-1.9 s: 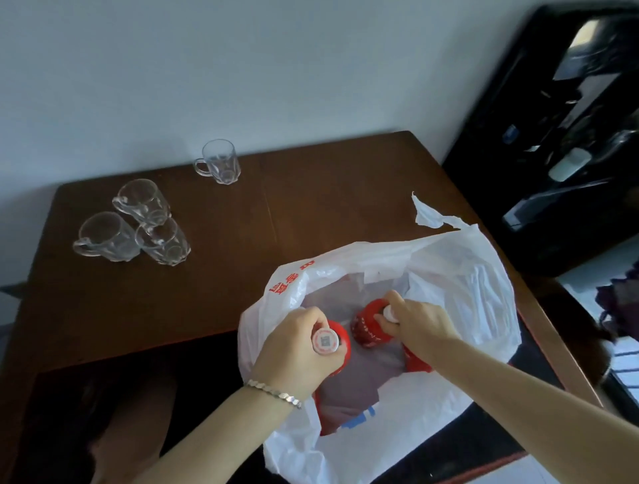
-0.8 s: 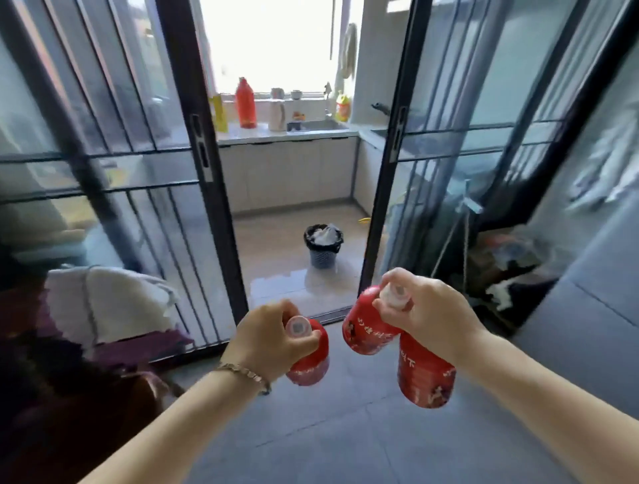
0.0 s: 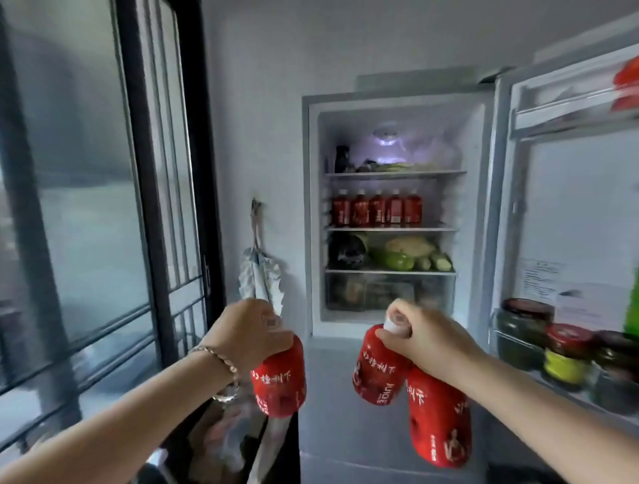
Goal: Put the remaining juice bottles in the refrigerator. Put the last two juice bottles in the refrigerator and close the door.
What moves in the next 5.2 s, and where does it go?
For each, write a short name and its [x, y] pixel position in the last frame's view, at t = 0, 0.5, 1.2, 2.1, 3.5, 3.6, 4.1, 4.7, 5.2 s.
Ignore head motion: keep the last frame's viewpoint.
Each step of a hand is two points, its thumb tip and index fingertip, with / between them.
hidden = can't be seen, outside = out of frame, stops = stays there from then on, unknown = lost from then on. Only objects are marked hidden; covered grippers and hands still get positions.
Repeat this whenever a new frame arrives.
red juice bottle with white cap: [278, 371] [368, 233] [367, 208] [368, 206] [376, 206] [377, 205] [387, 201] hidden hidden
red juice bottle with white cap: [382, 361] [408, 236] [386, 214] [393, 208] [393, 208] [393, 208] [393, 208] hidden hidden
red juice bottle with white cap: [438, 411] [434, 246] [405, 220] [407, 206] [413, 207] [413, 206] [418, 203] hidden hidden
left hand: [293, 328]/[278, 326] [368, 215]/[358, 215] [370, 191]/[367, 189] [379, 205]/[365, 182] [382, 213]/[365, 193] [382, 213]/[366, 193] [352, 222]/[344, 225] [255, 460]/outside unknown
right hand: [375, 329]/[388, 325] [404, 211]/[412, 209] [379, 192]/[389, 192] [389, 206]/[416, 184] [400, 213]/[413, 208] [401, 216]/[412, 211] [373, 222]/[370, 224] [292, 415]/[285, 415] unknown

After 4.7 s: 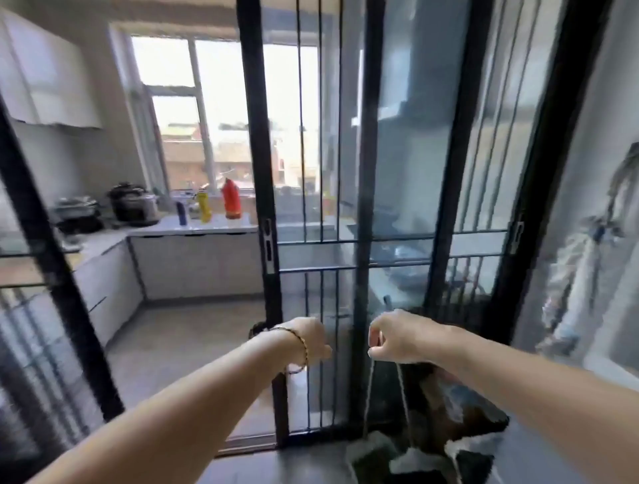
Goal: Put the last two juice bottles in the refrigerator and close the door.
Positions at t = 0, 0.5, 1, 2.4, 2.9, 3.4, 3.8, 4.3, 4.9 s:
left hand: [328, 346]/[315, 347] outside unknown
right hand: [365, 348]/[371, 348] outside unknown

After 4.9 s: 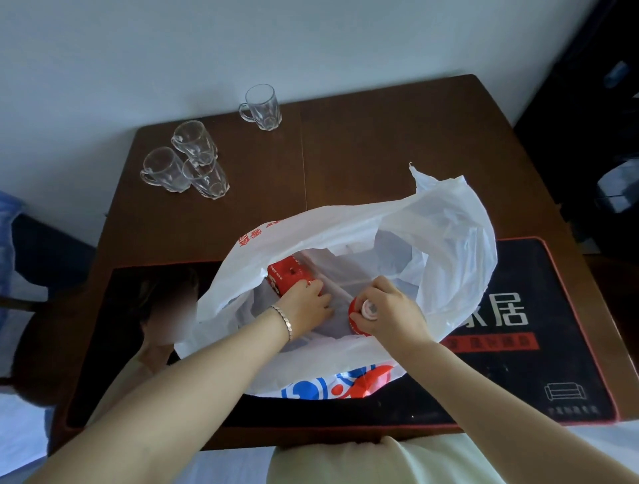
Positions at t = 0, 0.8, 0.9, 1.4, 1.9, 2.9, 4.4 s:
red juice bottle with white cap: [363, 315] [358, 310] [361, 302] hidden hidden hidden hidden
red juice bottle with white cap: [291, 278] [277, 301] [283, 289] hidden hidden hidden hidden
left hand: [307, 317]/[336, 303] [308, 293]/[305, 261] [321, 283]/[317, 253] unknown
right hand: [351, 310]/[356, 293] [348, 294]/[368, 278] [353, 287]/[377, 271] unknown

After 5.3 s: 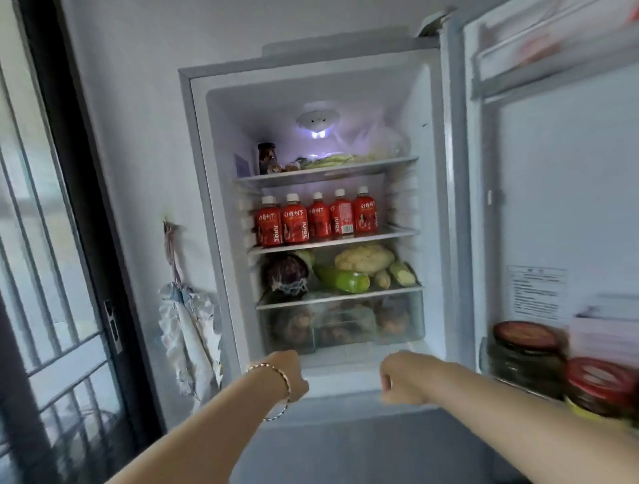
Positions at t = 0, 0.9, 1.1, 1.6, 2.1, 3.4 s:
gray refrigerator door: [554, 220] outside outside outside [452, 284] [309, 249]
left hand: [301, 376]/[293, 376] outside outside outside outside [56, 469]/[73, 465]
right hand: [385, 392]/[391, 393] outside outside unknown

